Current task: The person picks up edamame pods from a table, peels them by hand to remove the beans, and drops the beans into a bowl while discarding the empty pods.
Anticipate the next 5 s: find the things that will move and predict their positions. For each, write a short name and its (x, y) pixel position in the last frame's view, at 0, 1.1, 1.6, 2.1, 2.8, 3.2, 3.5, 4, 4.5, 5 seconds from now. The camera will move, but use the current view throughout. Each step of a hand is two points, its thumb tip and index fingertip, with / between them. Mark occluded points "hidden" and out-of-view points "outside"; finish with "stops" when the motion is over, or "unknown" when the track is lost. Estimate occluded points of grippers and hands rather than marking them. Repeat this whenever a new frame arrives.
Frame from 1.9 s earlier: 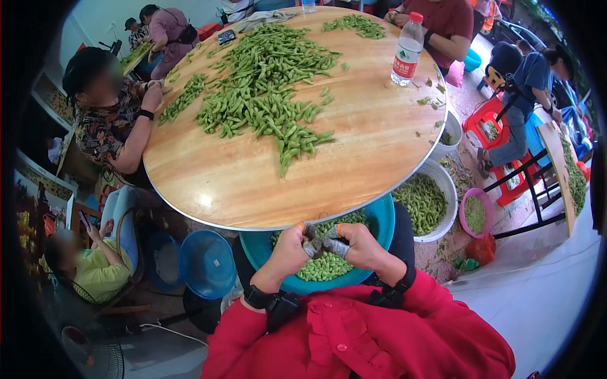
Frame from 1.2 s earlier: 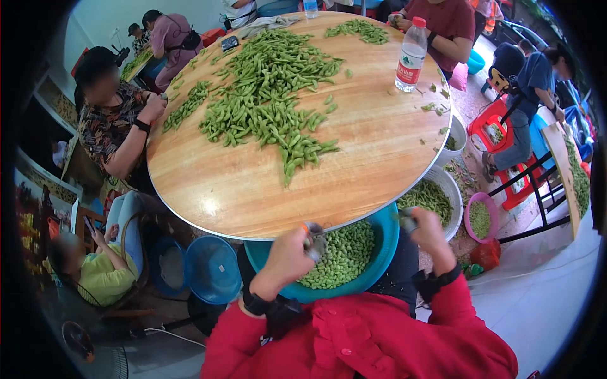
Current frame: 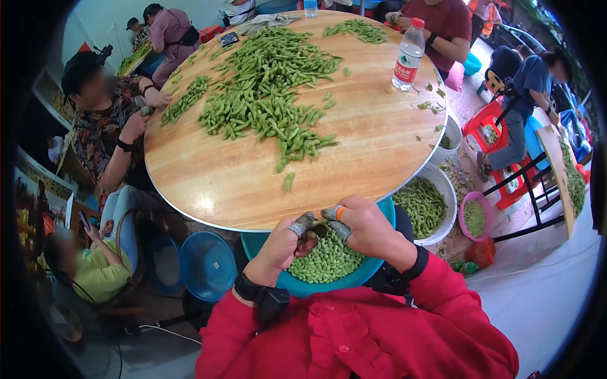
green edamame pod: (318, 223) (333, 233) (329, 236) (324, 233) (330, 230) (327, 227) (323, 226) (326, 230) (316, 236) (315, 248)
left hand: (307, 215)/(315, 223) (326, 245)/(330, 238) (329, 248)/(322, 242) (318, 240)/(315, 230) (319, 243)/(320, 234) (317, 242)/(316, 230) (314, 241)/(313, 230) (315, 247)/(314, 234) (309, 236)/(316, 232) (310, 246)/(316, 243)
right hand: (340, 221)/(332, 209) (340, 232)/(330, 230) (334, 236)/(327, 234) (331, 236)/(325, 232) (340, 224)/(335, 228) (329, 228)/(327, 238) (328, 233)/(322, 237) (327, 234)/(322, 238) (325, 246)/(319, 237) (327, 253)/(328, 248)

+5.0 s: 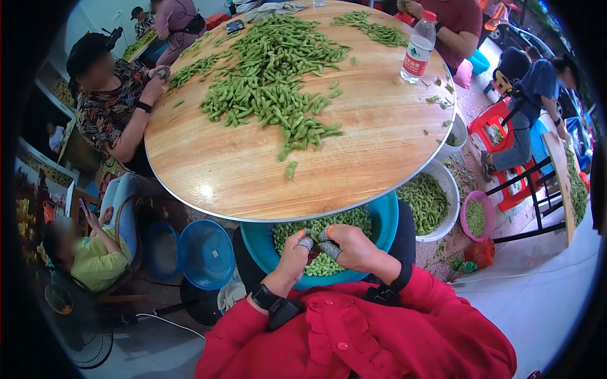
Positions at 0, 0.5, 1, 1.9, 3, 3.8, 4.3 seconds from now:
green edamame pod: (291, 170) (291, 170) (295, 175) hidden hidden (333, 238) (332, 237)
left hand: (311, 238)/(317, 235) (314, 218)/(307, 201) (304, 181)/(306, 173) (307, 233)/(315, 225) (333, 256)/(337, 250) (330, 245)/(332, 240) (327, 242)/(327, 240)
right hand: (328, 246)/(329, 241) (410, 209)/(415, 205) (350, 218)/(345, 199) (374, 208)/(372, 194) (374, 221)/(373, 219) (340, 239)/(332, 230) (340, 237)/(335, 236)

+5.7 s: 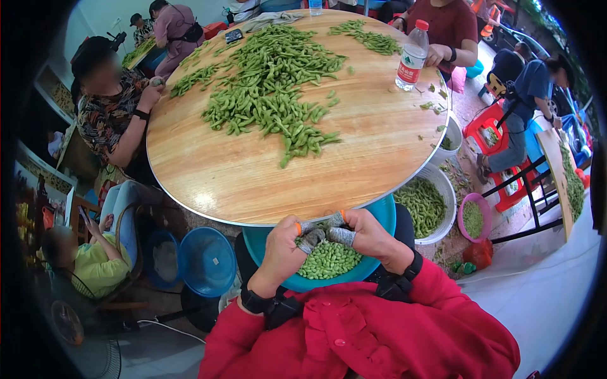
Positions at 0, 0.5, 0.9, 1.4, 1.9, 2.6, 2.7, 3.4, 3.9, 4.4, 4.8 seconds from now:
left hand: (319, 234)/(316, 227) (309, 224)/(312, 218) (320, 239)/(322, 228) (323, 246)/(324, 239) (323, 242)/(321, 237) (326, 245)/(324, 234) (327, 244)/(323, 236) (328, 248)/(318, 247) (324, 242)/(326, 250) (326, 246)/(321, 244) (320, 236)/(328, 239)

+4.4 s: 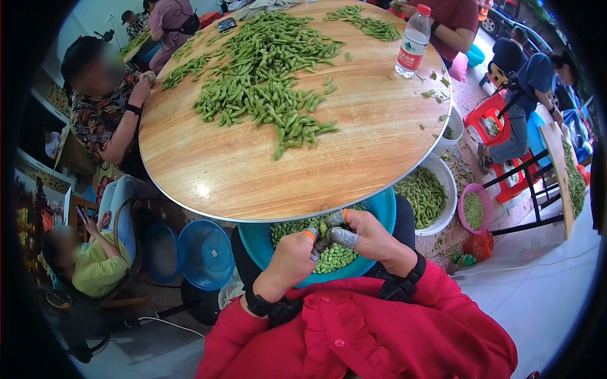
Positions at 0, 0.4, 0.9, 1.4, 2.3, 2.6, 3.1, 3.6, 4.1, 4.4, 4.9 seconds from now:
green edamame pod: (278, 153) (278, 153) (278, 153) (278, 153) (278, 153) (280, 151) (306, 201) (324, 222) stops
left hand: (322, 243)/(316, 241) (315, 233)/(324, 237) (310, 235)/(315, 229) (309, 233)/(312, 225) (310, 223)/(312, 214) (279, 157)/(273, 153) (300, 203)/(304, 206) (318, 224)/(319, 230) (325, 232)/(321, 224) (329, 232)/(324, 223) (308, 227)/(319, 228)
right hand: (330, 233)/(324, 229) (327, 231)/(322, 228) (330, 229)/(325, 222) (326, 238)/(322, 233) (453, 200)/(454, 199) (411, 201)/(409, 197) (328, 207)/(320, 201) (334, 220)/(331, 228) stops

